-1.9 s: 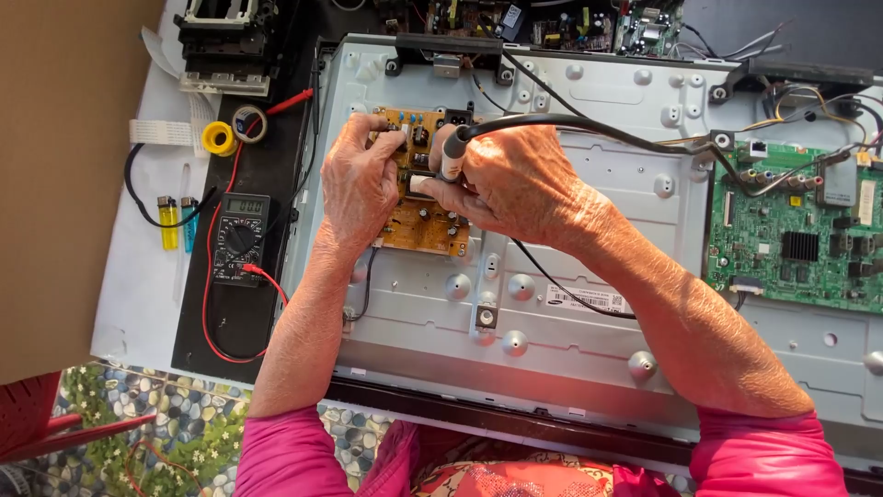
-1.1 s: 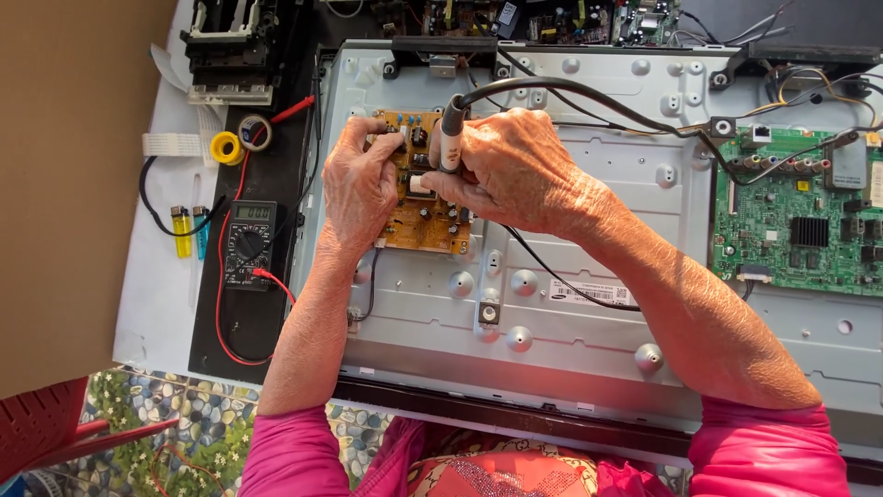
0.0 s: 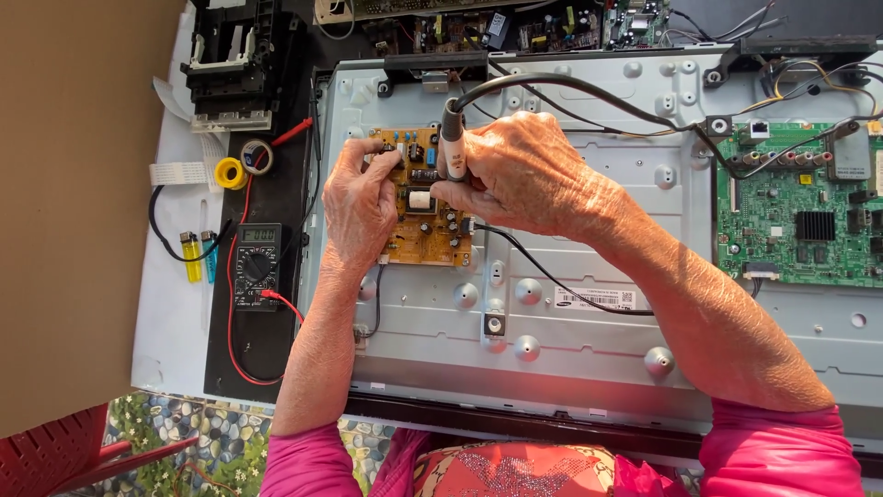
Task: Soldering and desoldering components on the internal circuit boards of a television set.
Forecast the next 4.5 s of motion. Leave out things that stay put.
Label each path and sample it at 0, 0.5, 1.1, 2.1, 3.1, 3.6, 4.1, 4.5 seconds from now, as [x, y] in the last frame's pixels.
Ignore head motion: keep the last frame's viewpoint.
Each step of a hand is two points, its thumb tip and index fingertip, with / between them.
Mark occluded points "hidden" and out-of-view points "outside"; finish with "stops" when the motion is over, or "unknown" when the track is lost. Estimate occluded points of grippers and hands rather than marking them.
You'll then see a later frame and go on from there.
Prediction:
white and grey soldering iron: [454, 153] [450, 162] [449, 162] [448, 169] [444, 180] [433, 225] [418, 243] [516, 233]
right hand: [444, 185]/[484, 179] [432, 183]/[475, 184] [432, 185]/[468, 183] [414, 203]/[452, 202] [416, 208]/[444, 206] [410, 231]/[435, 214] [413, 237]/[424, 228] [464, 245]/[457, 223]

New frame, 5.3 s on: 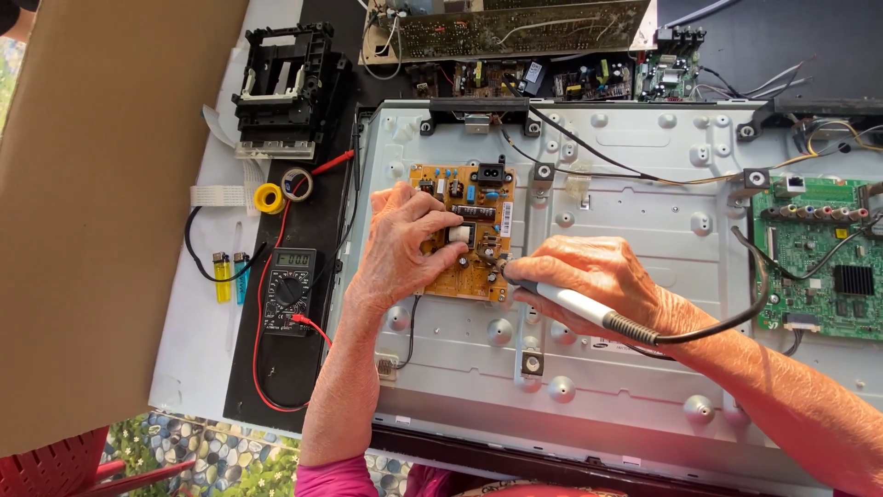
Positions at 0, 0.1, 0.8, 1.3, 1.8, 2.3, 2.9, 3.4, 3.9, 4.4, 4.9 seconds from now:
left hand: [465, 241]/[461, 226] [464, 241]/[460, 227] [458, 232]/[456, 225] [456, 228]/[455, 226] [457, 225]/[455, 227] [460, 221]/[455, 227] stops

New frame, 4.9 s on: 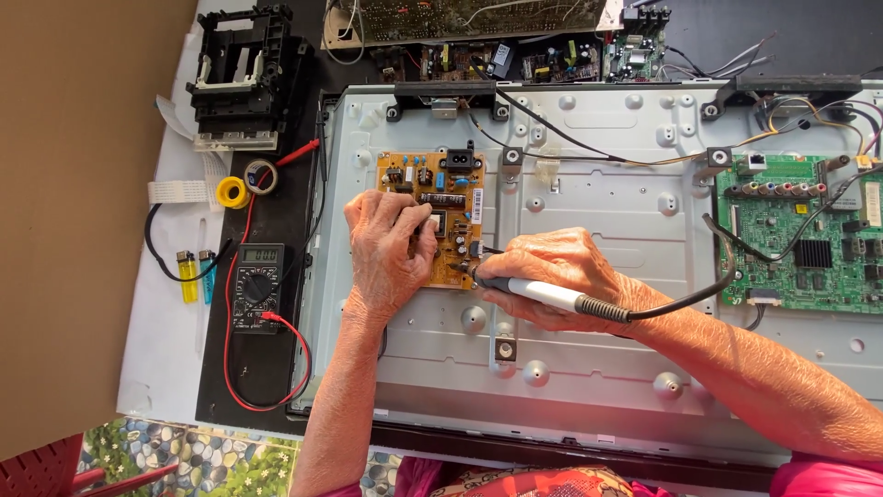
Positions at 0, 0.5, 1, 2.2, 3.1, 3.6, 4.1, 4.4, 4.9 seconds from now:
white and grey soldering iron: [548, 294] [543, 304] [526, 315] [510, 283] [439, 201] [440, 227] stops
left hand: [432, 216]/[430, 212] [428, 222]/[425, 215] [420, 223]/[416, 218] [421, 219]/[419, 213] [415, 218]/[418, 215] [376, 203]/[381, 198] stops
right hand: [488, 289]/[484, 280] [478, 299]/[475, 286] [463, 311]/[462, 292] [466, 287]/[460, 269] [414, 230]/[434, 224] [414, 245]/[424, 239] [416, 247]/[424, 243] stops

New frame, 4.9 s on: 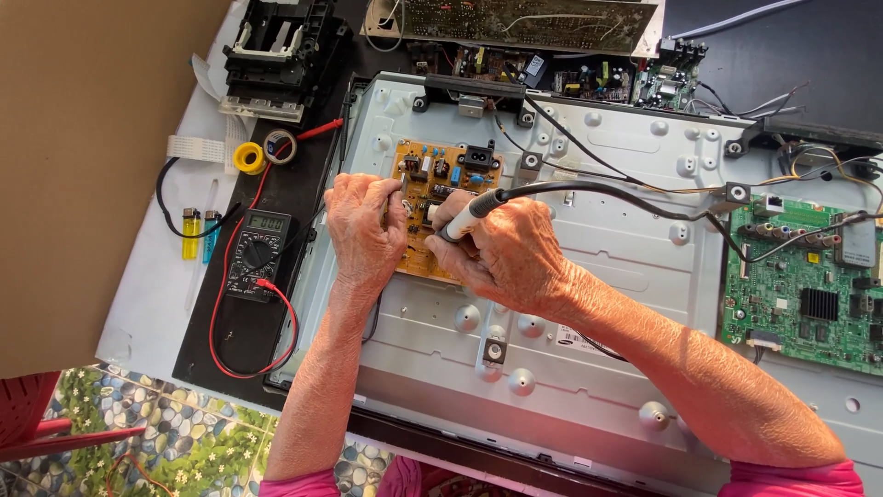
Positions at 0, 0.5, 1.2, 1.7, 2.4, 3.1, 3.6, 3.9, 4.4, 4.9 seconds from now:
white and grey soldering iron: [465, 220] [463, 228] [463, 231] [461, 229] [453, 238] [452, 236] [463, 248] [485, 239] [491, 224] [481, 254]
right hand: [430, 235]/[450, 236] [427, 251]/[459, 253] [419, 249]/[448, 248] [429, 249]/[457, 248] [445, 256]/[481, 261] [441, 270]/[473, 258] [441, 288]/[473, 269] [469, 271]/[496, 261] [456, 262]/[466, 250] [465, 273]/[458, 273]

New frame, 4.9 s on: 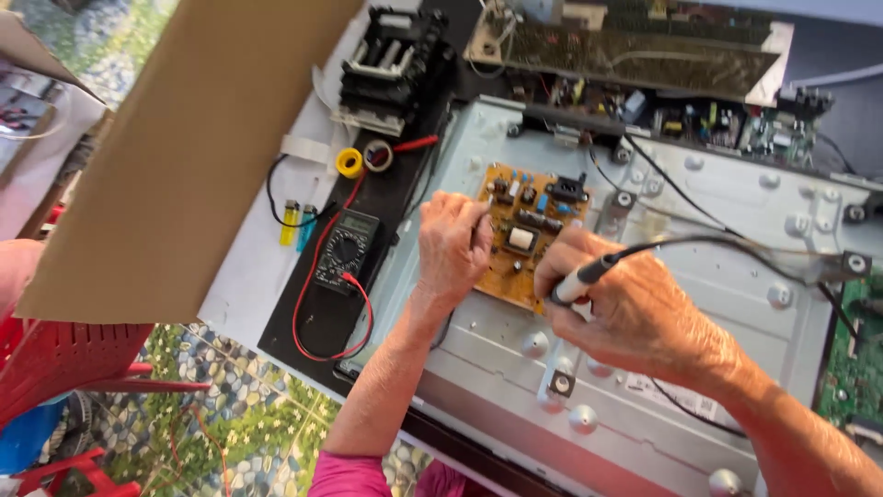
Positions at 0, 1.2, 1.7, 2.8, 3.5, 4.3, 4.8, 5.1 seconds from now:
white and grey soldering iron: [574, 283] [588, 272] [568, 281] [570, 308] [565, 313] [566, 278] [564, 262] [553, 266]
right hand: [554, 298]/[548, 298] [543, 265]/[544, 264] [521, 273]/[515, 263] [514, 292]/[524, 284] [516, 303]/[531, 287] [526, 280]/[519, 263] [512, 262]/[526, 257] [509, 273]/[518, 254]

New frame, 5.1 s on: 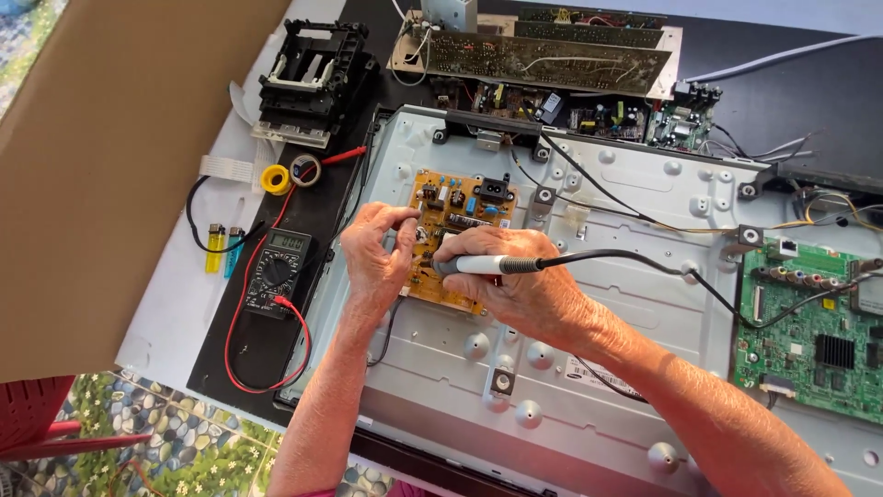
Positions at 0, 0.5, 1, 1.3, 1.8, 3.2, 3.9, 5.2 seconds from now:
white and grey soldering iron: [479, 264] [477, 266] [475, 272] [474, 268] [478, 269] [479, 272] [477, 268] [466, 279]

